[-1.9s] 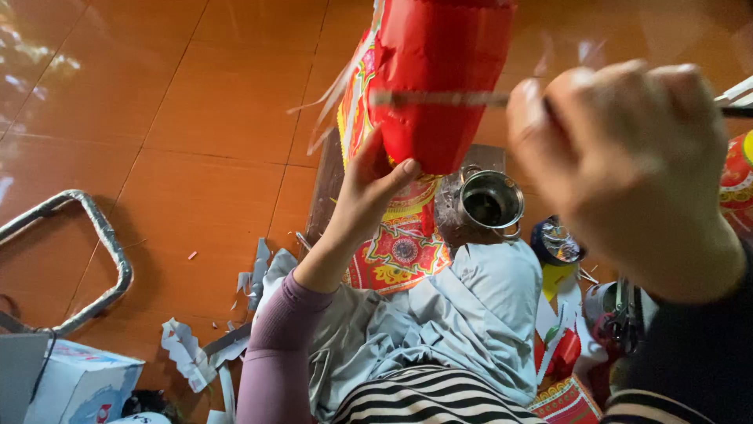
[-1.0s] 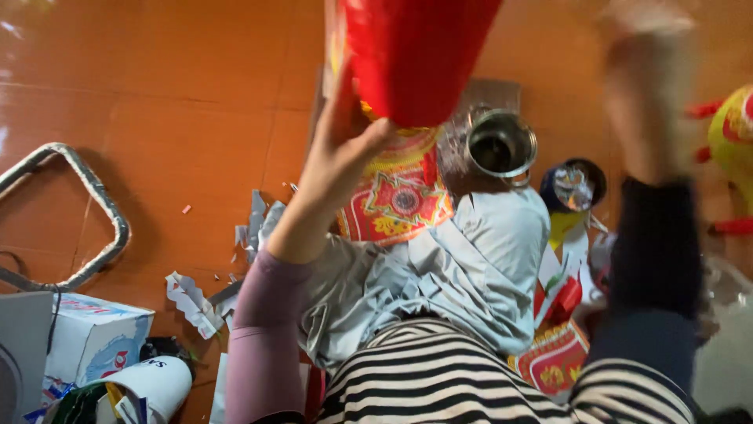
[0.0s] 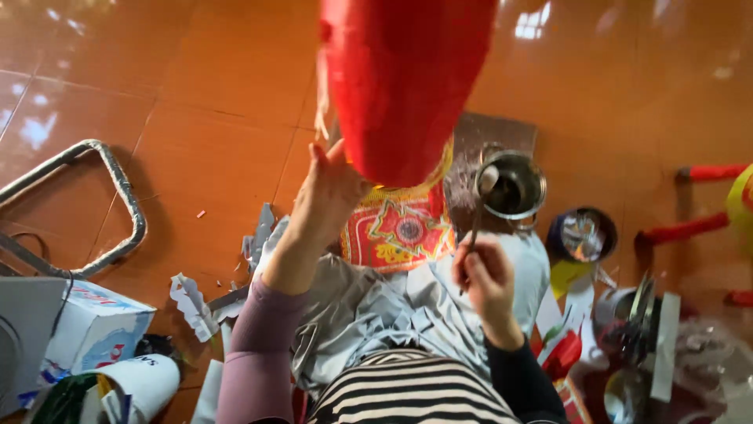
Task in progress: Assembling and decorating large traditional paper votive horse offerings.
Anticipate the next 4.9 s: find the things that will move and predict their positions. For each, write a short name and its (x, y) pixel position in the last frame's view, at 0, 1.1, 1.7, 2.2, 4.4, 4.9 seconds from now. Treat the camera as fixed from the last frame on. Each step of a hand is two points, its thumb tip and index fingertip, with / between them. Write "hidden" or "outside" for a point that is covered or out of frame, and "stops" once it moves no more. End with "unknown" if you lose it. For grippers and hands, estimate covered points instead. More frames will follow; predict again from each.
large red paper horse: (394, 94) (418, 77) (385, 98) (357, 105) (489, 120) (488, 112)
thin glue brush: (476, 224) (433, 211) (406, 202) (428, 118) hidden hidden
left hand: (311, 140)/(372, 123) (348, 133)/(379, 112) (344, 151)/(371, 131) (267, 167)/(320, 144) (367, 199)/(357, 186) (362, 195)/(353, 185)
right hand: (473, 253)/(467, 242) (422, 241)/(415, 236) (412, 216)/(405, 212) (443, 156)/(444, 152) unknown

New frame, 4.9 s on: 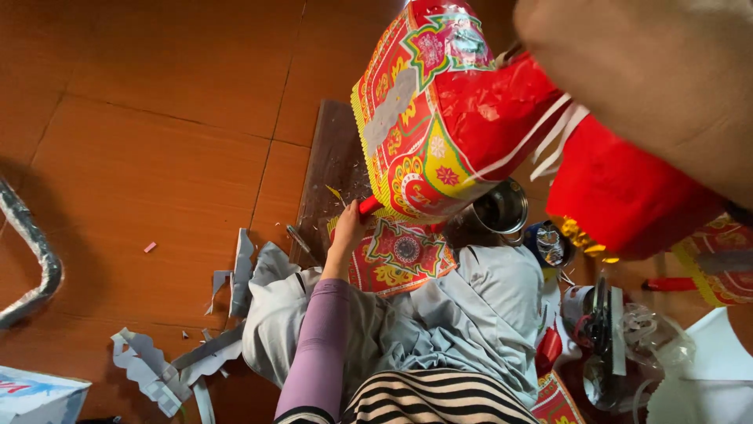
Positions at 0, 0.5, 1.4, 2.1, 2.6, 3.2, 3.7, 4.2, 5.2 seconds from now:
large red paper horse: (488, 124) (501, 124) (421, 154) (417, 149) (462, 139) stops
thin glue brush: hidden hidden (442, 179) (491, 206) (500, 224) stops
blue scalloped paper strip: hidden hidden hidden hidden hidden (566, 303) (613, 285) (524, 315) (434, 308)
left hand: (373, 216)/(361, 205) (379, 217)/(364, 189) (356, 220)/(355, 208) (356, 208)/(357, 202) (346, 247)/(342, 237) (382, 253)/(380, 242) (437, 273)/(434, 258) (511, 295)/(510, 293) (389, 302)/(395, 295)

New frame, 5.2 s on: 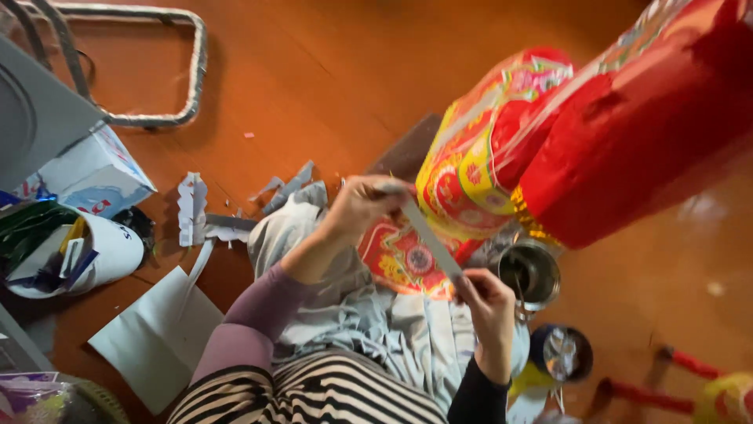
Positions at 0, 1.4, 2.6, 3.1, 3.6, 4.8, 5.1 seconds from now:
blue scalloped paper strip: (431, 239) (445, 312) (488, 267) (527, 249) (530, 261) (457, 229) (486, 234)
left hand: (404, 198)/(411, 196) (443, 264)/(441, 258) (338, 186)/(337, 180) (312, 103)/(311, 102) (341, 91)/(344, 88) (523, 99)/(533, 89) (519, 90)/(528, 79)
right hand: (462, 279)/(458, 279) (532, 338)/(530, 312) (672, 370)/(678, 377) outside/(750, 397) (748, 376)/(751, 383) (600, 140)/(594, 138) (599, 154)/(608, 146)

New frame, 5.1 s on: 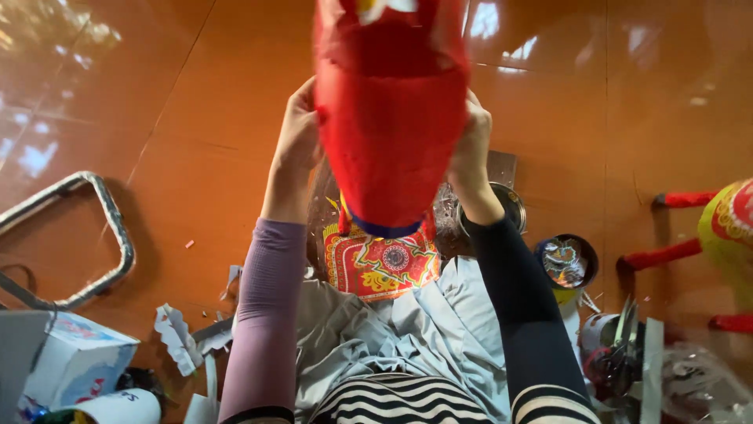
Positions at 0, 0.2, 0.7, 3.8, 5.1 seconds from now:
blue scalloped paper strip: (386, 230) (416, 228) (457, 192) hidden hidden
left hand: (338, 93)/(342, 80) (357, 87)/(365, 83) (403, 77)/(395, 75) (286, 134)/(299, 133) (223, 336)/(222, 333)
right hand: (423, 113)/(428, 102) (404, 128)/(408, 115) (441, 116)/(442, 105) (506, 130)/(501, 132) (424, 256)/(422, 262)

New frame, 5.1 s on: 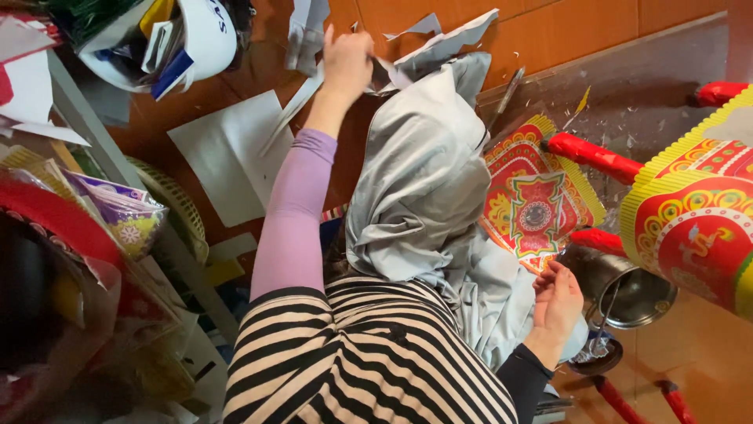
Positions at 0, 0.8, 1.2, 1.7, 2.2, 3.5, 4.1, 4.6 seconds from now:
bunch of grey paper scraps: (365, 59) outside (479, 50) (622, 138) (568, 268) outside hidden hidden
white fringed paper strip: (294, 106) (294, 106) (294, 106) (294, 106) (294, 106) (294, 106) (294, 106) (327, 56)
left hand: (366, 57)/(368, 53) outside (451, 62)/(456, 48) (552, 152)/(571, 125) (512, 259)/(564, 238) (549, 278)/(563, 271) (449, 24)/(457, 10) (340, 15)/(339, 15)
right hand: (567, 266)/(555, 262) (543, 261)/(533, 257) (536, 265)/(525, 260) (527, 247)/(525, 229) (535, 249)/(550, 236) outside outside unknown

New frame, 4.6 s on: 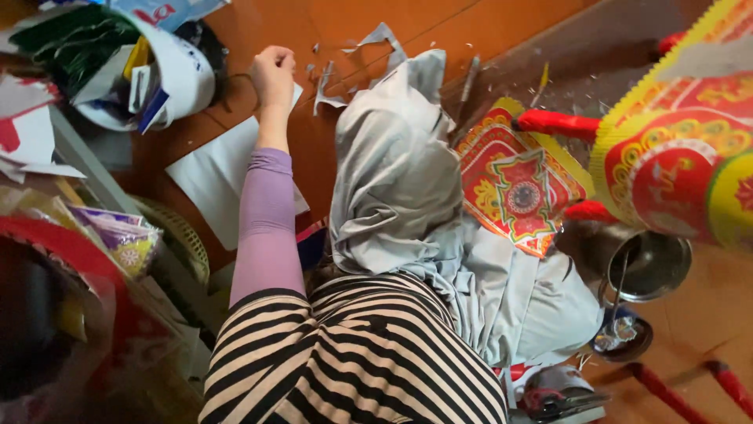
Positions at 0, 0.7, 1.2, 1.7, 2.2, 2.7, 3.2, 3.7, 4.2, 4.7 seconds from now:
white fringed paper strip: (293, 94) (303, 71) (530, 195) (617, 261) (619, 233) (601, 236) (573, 241) (567, 239) outside (752, 354)
white fringed paper strip: hidden hidden hidden hidden hidden hidden (618, 265) (648, 282) outside outside
left hand: (292, 56)/(291, 56) (302, 75)/(295, 73) (542, 201)/(544, 189) (486, 181)/(484, 174) (517, 206)/(531, 194) (543, 240)/(566, 229) (578, 257)/(599, 244) (587, 245)/(609, 234) outside outside

